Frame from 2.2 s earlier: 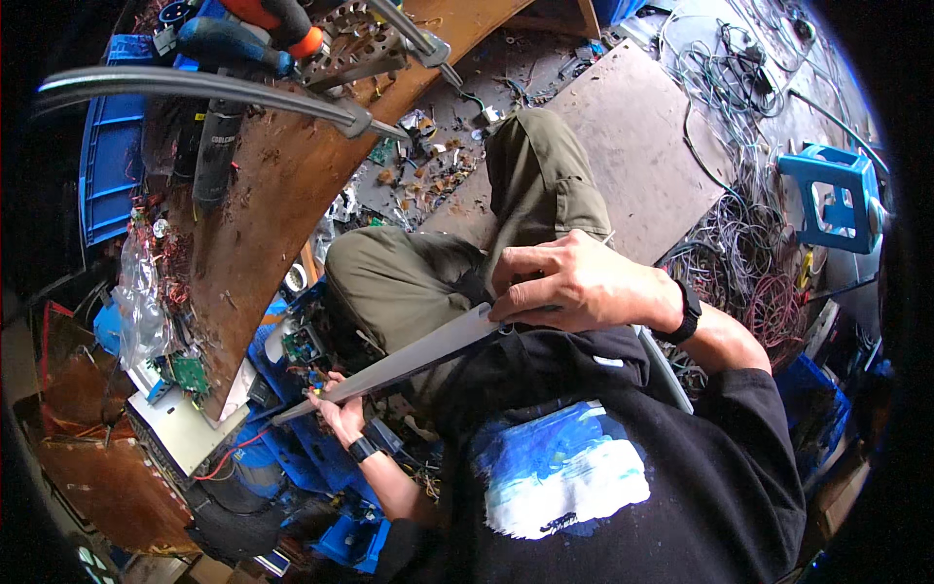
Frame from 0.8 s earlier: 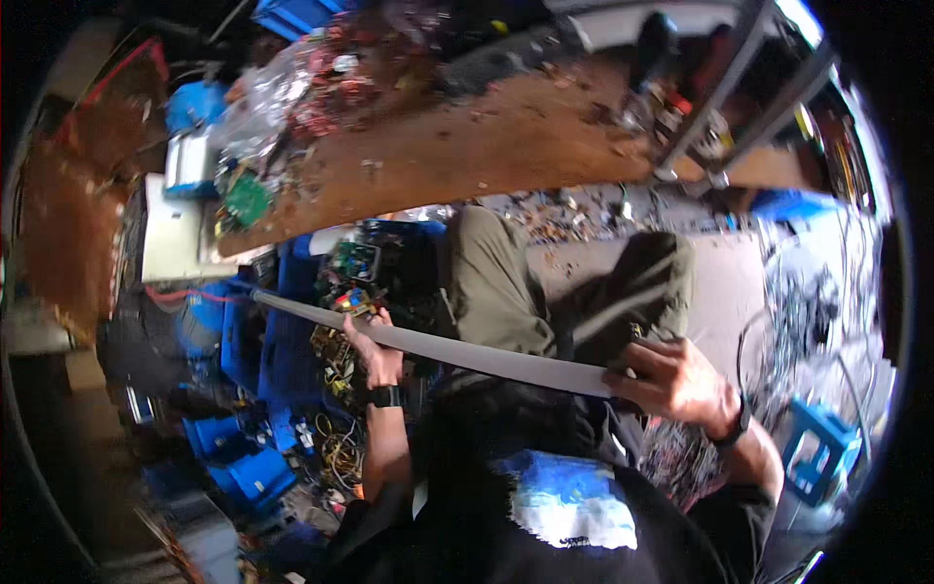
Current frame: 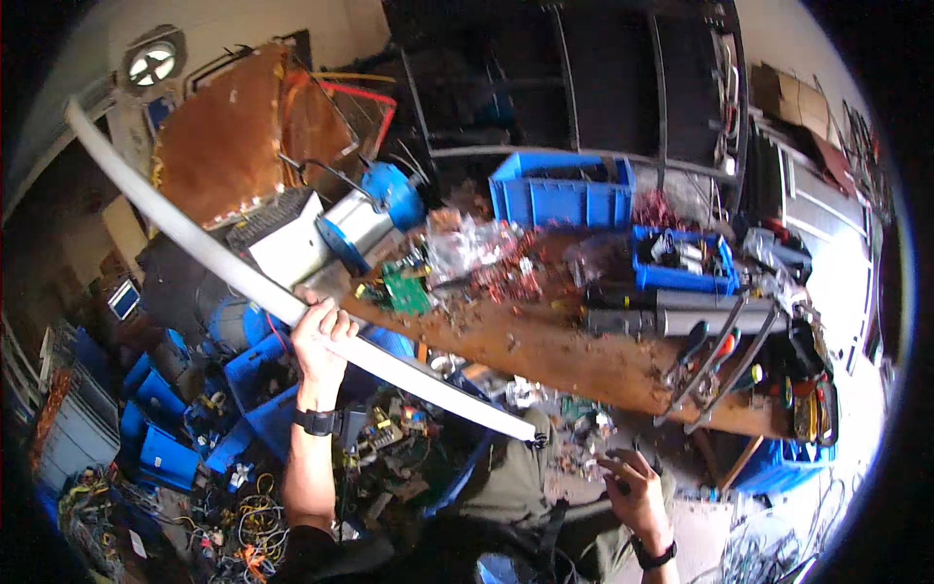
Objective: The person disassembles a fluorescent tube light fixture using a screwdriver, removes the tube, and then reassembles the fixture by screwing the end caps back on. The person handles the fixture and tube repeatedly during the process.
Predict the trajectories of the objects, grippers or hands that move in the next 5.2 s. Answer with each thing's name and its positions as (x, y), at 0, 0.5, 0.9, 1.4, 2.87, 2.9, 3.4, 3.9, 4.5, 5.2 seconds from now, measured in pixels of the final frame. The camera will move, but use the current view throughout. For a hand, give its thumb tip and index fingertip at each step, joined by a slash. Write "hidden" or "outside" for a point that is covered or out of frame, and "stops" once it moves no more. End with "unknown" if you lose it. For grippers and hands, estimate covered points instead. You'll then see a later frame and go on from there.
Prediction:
long white and black tube light: (285, 307) (248, 241) (328, 300) (471, 368) (544, 343) (547, 341) (624, 417) (645, 438) stops
beige plastic end cap: hidden hidden hidden hidden (725, 510) (727, 510) (681, 502) (659, 497) (647, 489) (657, 490)
dark-handled screwdriver: (619, 483) (648, 479) (697, 464) (718, 495) (664, 580) (664, 578) (668, 559) (673, 534) (673, 528) (682, 527)
left hand: (324, 299)/(314, 300) (307, 272)/(290, 265) (353, 322)/(342, 310) (413, 387)/(416, 365) (463, 278)/(485, 271) (462, 272)/(484, 266) (592, 450)/(630, 410) (623, 466)/(641, 445) (603, 462)/(627, 436) (610, 460)/(634, 444)
right hand: (611, 480)/(602, 464) (628, 478)/(631, 463) (676, 469)/(692, 423) (799, 449)/(786, 406) (728, 536)/(710, 537) (727, 538)/(709, 539) (676, 499)/(669, 495) (662, 520)/(686, 491) (667, 517)/(682, 500) (674, 515)/(685, 504)

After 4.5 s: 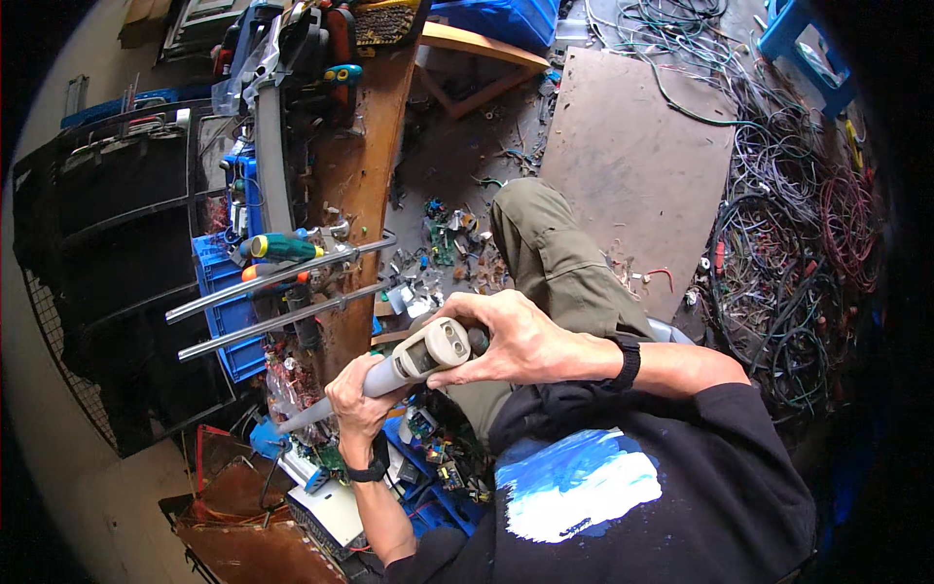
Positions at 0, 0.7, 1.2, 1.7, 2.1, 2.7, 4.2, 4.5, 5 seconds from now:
long white and black tube light: (358, 391) (354, 389) (356, 382) (370, 379) (391, 376) (409, 379) (392, 382) (399, 377) (409, 371)
beige plastic end cap: (432, 350) (432, 340) (473, 310) (493, 313) (514, 309) (531, 319) (503, 323) (511, 310) (522, 309)
dark-handled screwdriver: (477, 340) (476, 331) (522, 293) (544, 311) hidden hidden hidden hidden hidden
left hand: (411, 380)/(381, 359) (406, 379)/(387, 353) (437, 357)/(418, 347) (450, 349)/(426, 336) (449, 345)/(440, 341) (489, 393)/(484, 390) (467, 352)/(472, 327) (479, 340)/(480, 321) (519, 343)/(510, 309)
right hand: (438, 384)/(438, 326) (435, 377)/(443, 322) (492, 332)/(475, 283) (486, 304)/(514, 290) (527, 330)/(540, 279) (538, 353)/(522, 303) (501, 343)/(495, 304) (507, 336)/(524, 295) (513, 331)/(523, 295)

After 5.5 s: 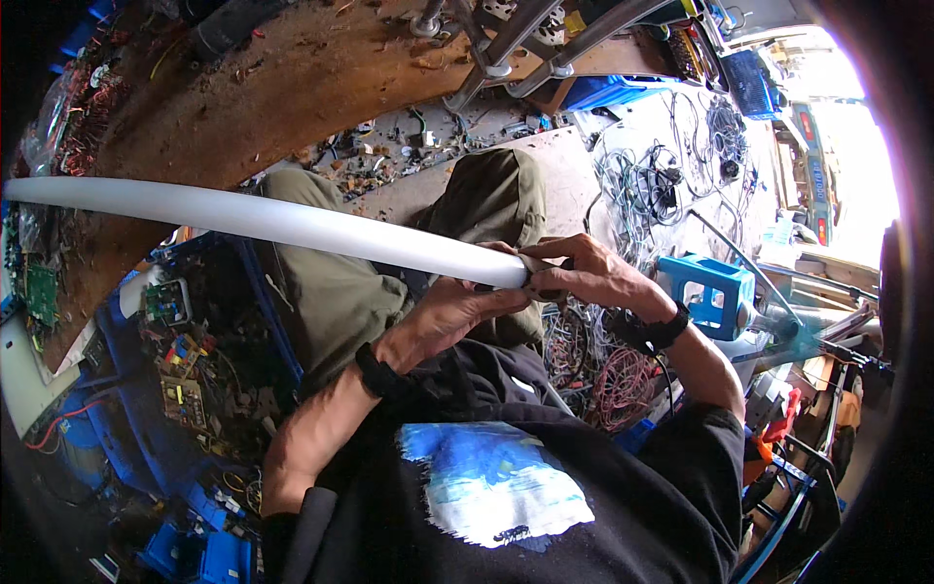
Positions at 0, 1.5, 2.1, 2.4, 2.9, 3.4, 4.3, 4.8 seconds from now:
long white and black tube light: (277, 222) (254, 207) (257, 208) (265, 209) (258, 203) (265, 205) (290, 222) (357, 234)
beige plastic end cap: (543, 276) (555, 277) (554, 279) (551, 274) (553, 276) (555, 276) (562, 286) (596, 292)
left hand: (521, 299)/(522, 268) (480, 263)/(502, 256) (492, 265)/(509, 251) (503, 271)/(512, 248) (513, 276)/(516, 246) (514, 282)/(518, 252) (508, 301)/(498, 263) (528, 307)/(515, 266)
right hand: (536, 277)/(522, 255) (553, 262)/(545, 257) (547, 261)/(549, 265) (546, 263)/(546, 258) (544, 253)/(547, 261) (544, 252)/(540, 254) (544, 273)/(542, 260) (568, 341)/(576, 259)

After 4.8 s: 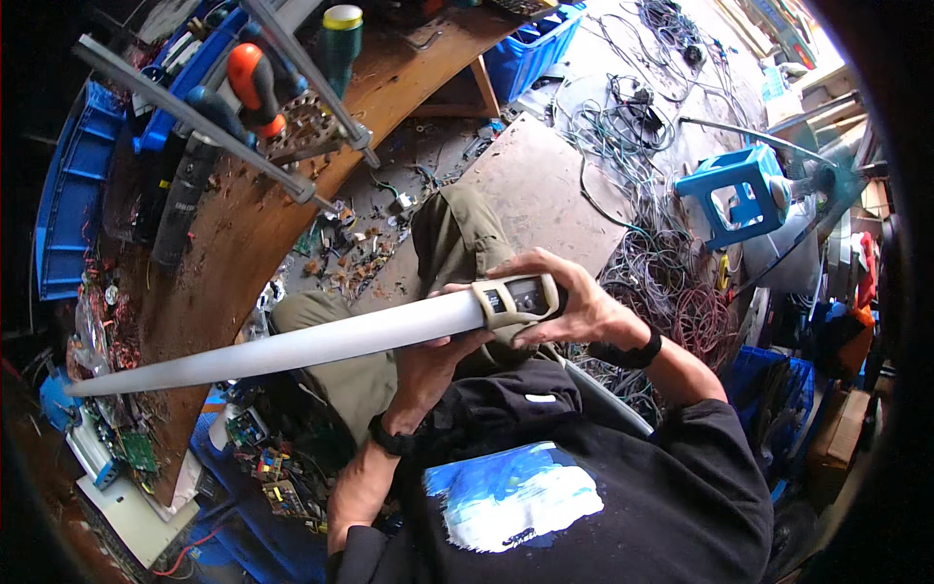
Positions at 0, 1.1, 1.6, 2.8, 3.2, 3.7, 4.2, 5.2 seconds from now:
long white and black tube light: (306, 346) (313, 326) (312, 324) (249, 332) (238, 335) (283, 314) (306, 317) (377, 367)
beige plastic end cap: (517, 299) (502, 277) (533, 263) (575, 147) (374, 29) (349, 32) stops
dark-handled screwdriver: hidden hidden hidden (620, 213) (434, 54) (533, 240) (533, 272) (553, 319)
left hand: (486, 333)/(460, 303) (479, 314)/(448, 263) (482, 300)/(457, 258) (437, 298)/(424, 263) (440, 287)/(429, 262) (433, 288)/(421, 259) (417, 308)/(393, 273) (351, 403)/(319, 332)
right hand: (519, 354)/(494, 275) (542, 253)/(522, 249) (566, 244)/(564, 237) (601, 145)/(587, 140) (402, 16)/(411, 20) (507, 261)/(484, 225) (492, 298)/(481, 259) (539, 367)/(486, 303)

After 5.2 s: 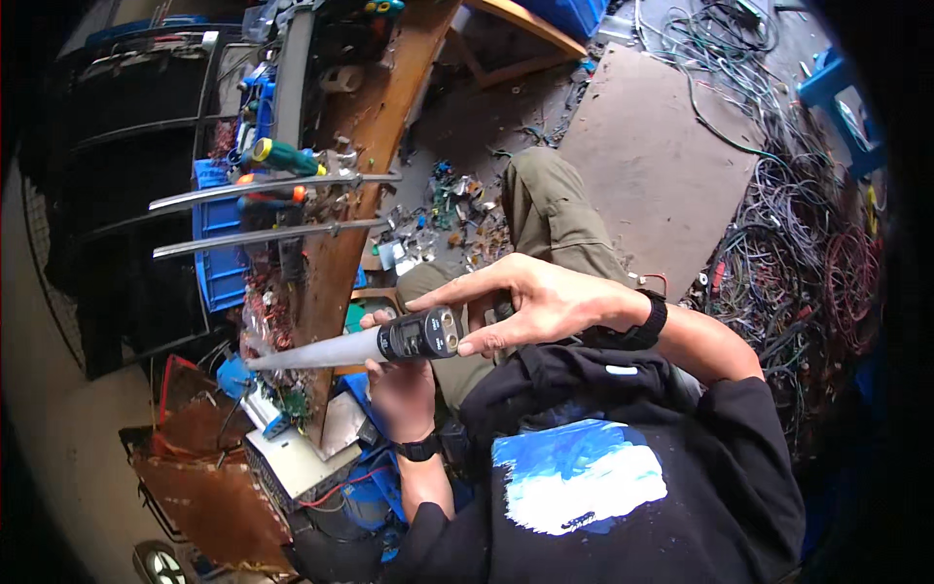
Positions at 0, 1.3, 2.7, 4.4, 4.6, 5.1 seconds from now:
long white and black tube light: (358, 347) (332, 380) (349, 390) (356, 347) (359, 335) (362, 325)
dark-handled screwdriver: (502, 311) hidden hidden hidden (541, 306) (524, 287)
left hand: (366, 368)/(362, 319) (317, 383)/(337, 342) (332, 400)/(347, 351) (359, 329)/(379, 296) (368, 311)/(392, 284) (370, 292)/(389, 280)
right hand: (470, 358)/(415, 304) (425, 388)/(377, 341) (444, 410)/(384, 365) (437, 333)/(409, 287) (445, 288)/(435, 282) (457, 305)/(430, 254)

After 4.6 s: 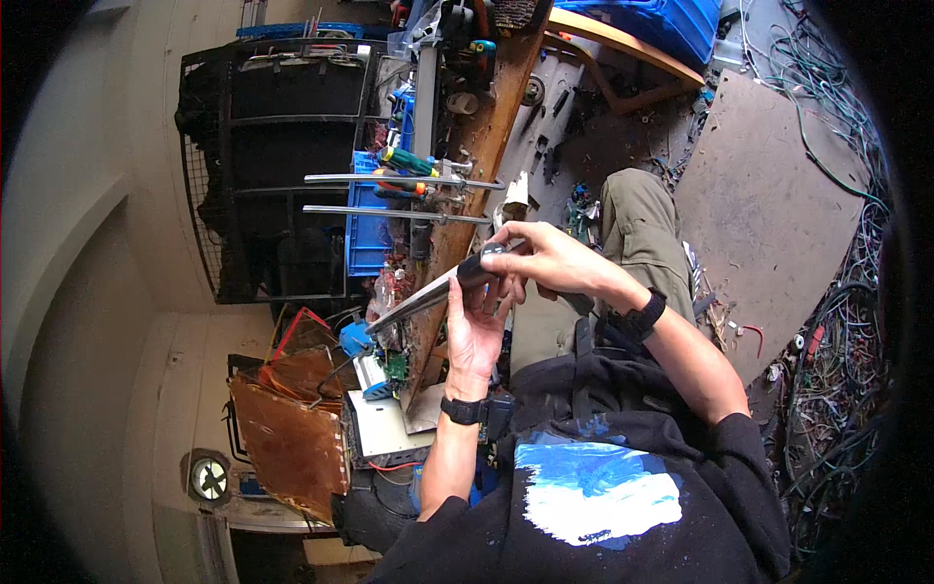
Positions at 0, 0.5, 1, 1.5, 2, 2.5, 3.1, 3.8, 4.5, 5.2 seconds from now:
long white and black tube light: (432, 292) (440, 288) (442, 282) (447, 281) (441, 284) (458, 282) (472, 290) (466, 287) stops
dark-handled screwdriver: (575, 301) (565, 282) (554, 264) (545, 248) (571, 258) (584, 280) (574, 270) (559, 279) (568, 274) hidden
left hand: (448, 280)/(476, 267) (457, 268)/(479, 265) (466, 263)/(481, 254) (476, 259)/(492, 256) (494, 263)/(509, 257) (507, 272)/(512, 250) (524, 273)/(525, 263) (510, 266)/(523, 258) (515, 267)/(526, 260) (506, 281)/(513, 258)
right hand: (489, 263)/(495, 264) (505, 283)/(496, 243) (516, 264)/(504, 226) (520, 269)/(509, 231) (533, 247)/(536, 225) (552, 243)/(566, 232) (550, 267)/(573, 236) (540, 249)/(561, 245) (551, 232)/(567, 259) (538, 275)/(562, 237)

